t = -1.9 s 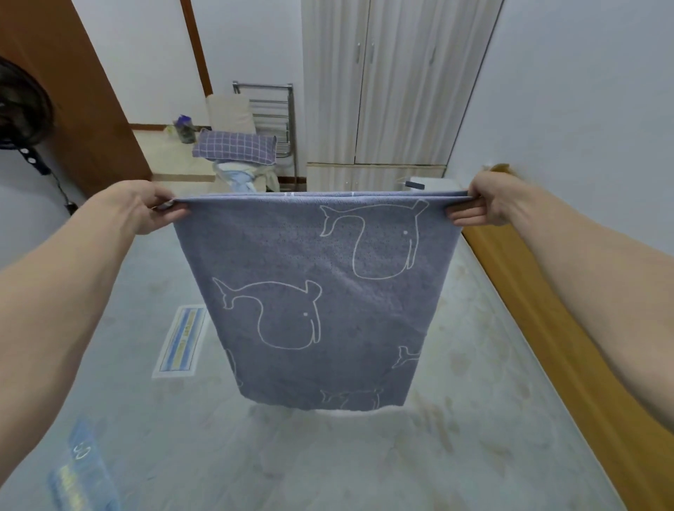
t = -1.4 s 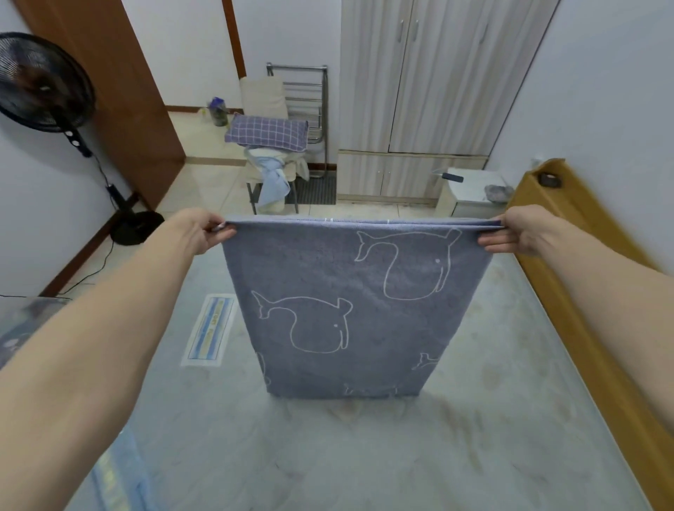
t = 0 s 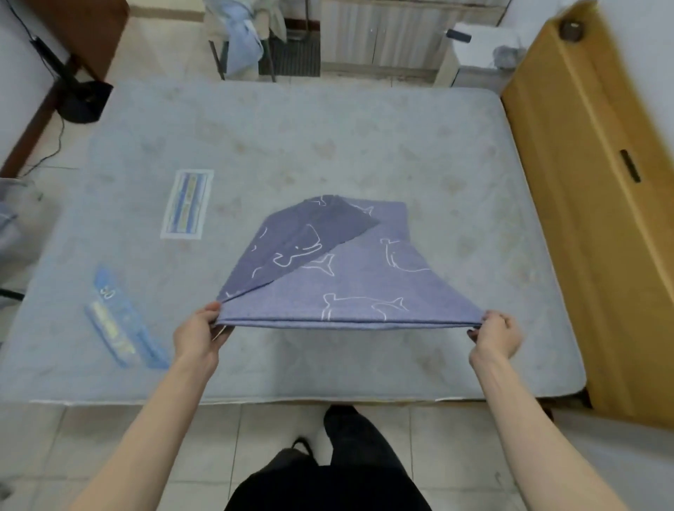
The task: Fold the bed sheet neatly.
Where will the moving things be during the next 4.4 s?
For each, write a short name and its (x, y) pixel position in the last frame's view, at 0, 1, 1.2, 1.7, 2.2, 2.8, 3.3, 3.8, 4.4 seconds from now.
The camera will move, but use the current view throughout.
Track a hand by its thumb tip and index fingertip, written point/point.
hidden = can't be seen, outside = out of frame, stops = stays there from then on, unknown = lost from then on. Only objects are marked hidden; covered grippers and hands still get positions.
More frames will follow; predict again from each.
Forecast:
purple whale-print bed sheet: (337, 272) (346, 343) (355, 286) (454, 58) (388, 220) (336, 304) (338, 288) (337, 300) (337, 300)
left hand: (219, 319)/(223, 306) (244, 379)/(255, 370) (279, 201)/(281, 200) outside (263, 201)/(275, 195) (196, 301)/(210, 301) (308, 306)/(301, 293) (290, 278)/(274, 274) (358, 203)/(350, 192)
right hand: (487, 320)/(486, 312) (456, 380)/(455, 379) (465, 214)/(462, 208) outside (425, 333)/(426, 322) (294, 432)/(289, 419) (324, 303)/(331, 291) (403, 229)/(412, 220) (424, 263)/(429, 251)

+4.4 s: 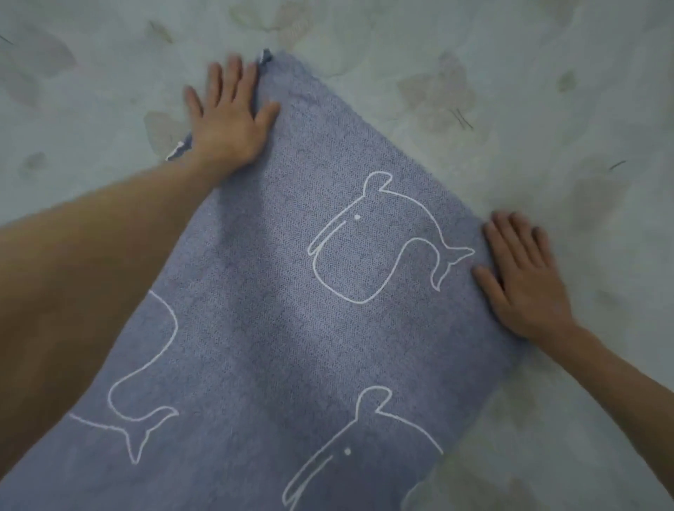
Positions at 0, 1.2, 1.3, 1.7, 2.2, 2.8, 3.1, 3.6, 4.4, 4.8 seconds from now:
purple whale-print bed sheet: (295, 321) (236, 378) (209, 424) (199, 411) (198, 419) (153, 452) (153, 452) (157, 447) (263, 329) (261, 338)
left hand: (274, 104)/(249, 70) (196, 111)/(202, 92) (114, 138)/(131, 129) outside outside (126, 417)/(134, 361) (67, 308)/(61, 262) (102, 326)/(127, 292) outside outside
right hand: (478, 265)/(489, 223) (529, 468)/(537, 465) outside outside outside (158, 435)/(194, 389) (328, 486)/(367, 452) outside (474, 372)/(479, 366) (476, 372)/(490, 387)

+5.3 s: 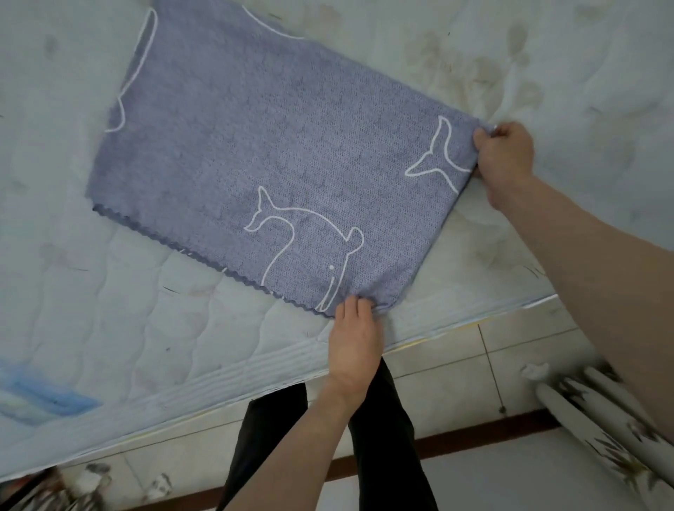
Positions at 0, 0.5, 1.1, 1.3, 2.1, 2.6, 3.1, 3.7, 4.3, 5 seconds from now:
purple whale-print bed sheet: (279, 158) (220, 156) (208, 153) (212, 155) (209, 129) (224, 147) (208, 131) (152, 176) (177, 210) (179, 222)
left hand: (368, 331)/(371, 314) (243, 306)/(244, 278) (152, 230)/(137, 229) (152, 227)/(131, 221) (201, 196)/(174, 176) (177, 184)/(134, 186) (220, 136)/(189, 123) (52, 175)/(117, 172) (148, 223)/(149, 235) (206, 240)/(225, 256)
right hand: (477, 130)/(487, 133) (433, 18)/(425, 7) (173, 6)/(176, 6) (174, 16)/(180, 11) (202, 172)/(184, 145) (306, 35)/(328, 22) (282, 60)/(293, 53) (217, 229)/(207, 230) (246, 289)/(232, 279) (264, 258)/(242, 197)

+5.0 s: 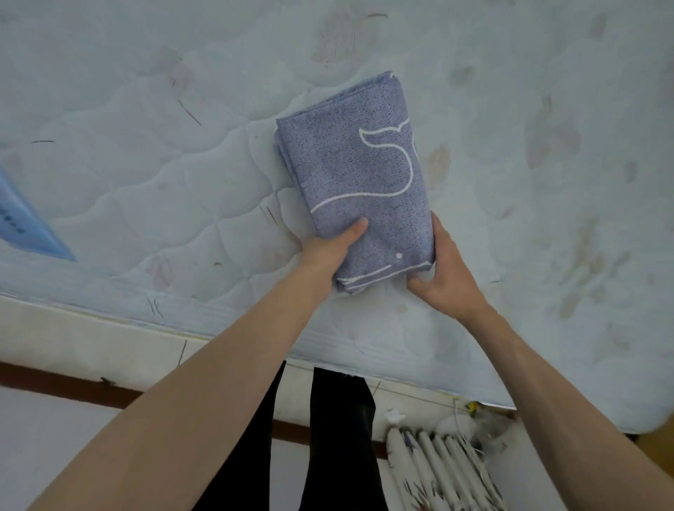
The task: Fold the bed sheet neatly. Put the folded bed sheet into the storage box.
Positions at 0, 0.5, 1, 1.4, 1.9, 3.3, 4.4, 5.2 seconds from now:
purple whale-print bed sheet: (358, 181) (369, 190) (369, 207) (368, 213) outside hidden hidden hidden
left hand: (367, 217)/(342, 227) (353, 235)/(328, 237) (363, 243)/(329, 232) (351, 210)/(343, 205) outside unknown
right hand: (404, 273)/(423, 211) (425, 265)/(442, 220) (414, 298)/(396, 260) (408, 205)/(389, 221) (423, 488)/(422, 506) unknown

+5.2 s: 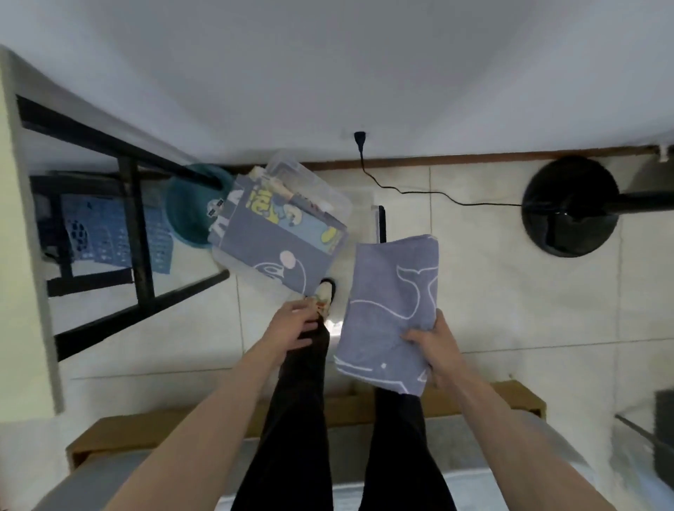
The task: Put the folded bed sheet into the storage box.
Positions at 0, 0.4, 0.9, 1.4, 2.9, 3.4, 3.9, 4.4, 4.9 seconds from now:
purple whale-print bed sheet: (390, 311) (381, 260) (366, 257) (357, 238) (303, 232) (303, 232) hidden hidden hidden
folded Mickey Mouse print cloth: (279, 234) (279, 234) (282, 230) (264, 240) (285, 312) (299, 313) (293, 269) (304, 241) (313, 228)
clear plastic box lid with black handle: (286, 223) (286, 223) (288, 225) (267, 236) (283, 317) (294, 317) (299, 333) (312, 326) (325, 268)
left hand: (317, 308)/(315, 305) (291, 278)/(266, 302) (279, 263)/(279, 272) (250, 282)/(249, 279) (273, 349)/(271, 350) (283, 349)/(283, 349) (284, 368)/(285, 368) (289, 375)/(290, 375) (286, 303)/(279, 298)
right hand: (399, 335)/(412, 312) (391, 273)/(397, 257) (378, 269)/(385, 252) (376, 248)/(381, 236) (318, 271)/(328, 270) (328, 304)/(336, 301) (317, 249)/(310, 243) (329, 227)/(328, 208) (404, 199)/(398, 214)

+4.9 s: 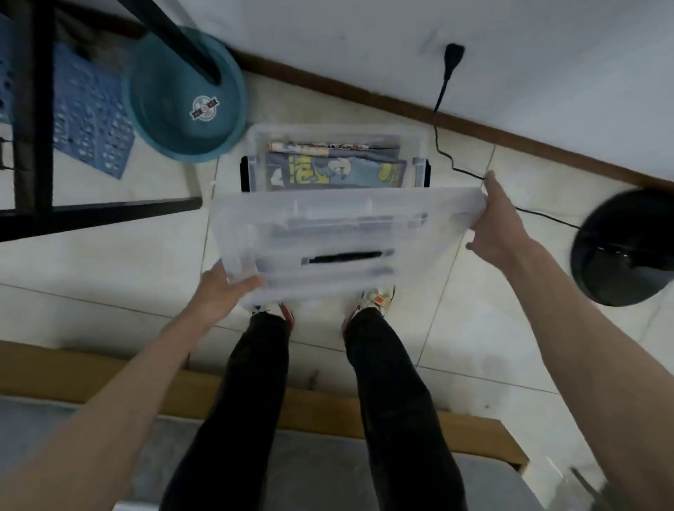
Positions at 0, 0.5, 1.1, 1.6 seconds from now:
clear plastic box lid with black handle: (342, 244) (340, 199) (335, 187) (337, 188)
left hand: (267, 275)/(259, 264) (262, 223)/(244, 215) (264, 198)/(255, 189) (267, 193)/(255, 189)
right hand: (488, 174)/(459, 195) (424, 159)/(434, 153) (417, 148)/(430, 139) (412, 166)/(425, 186)

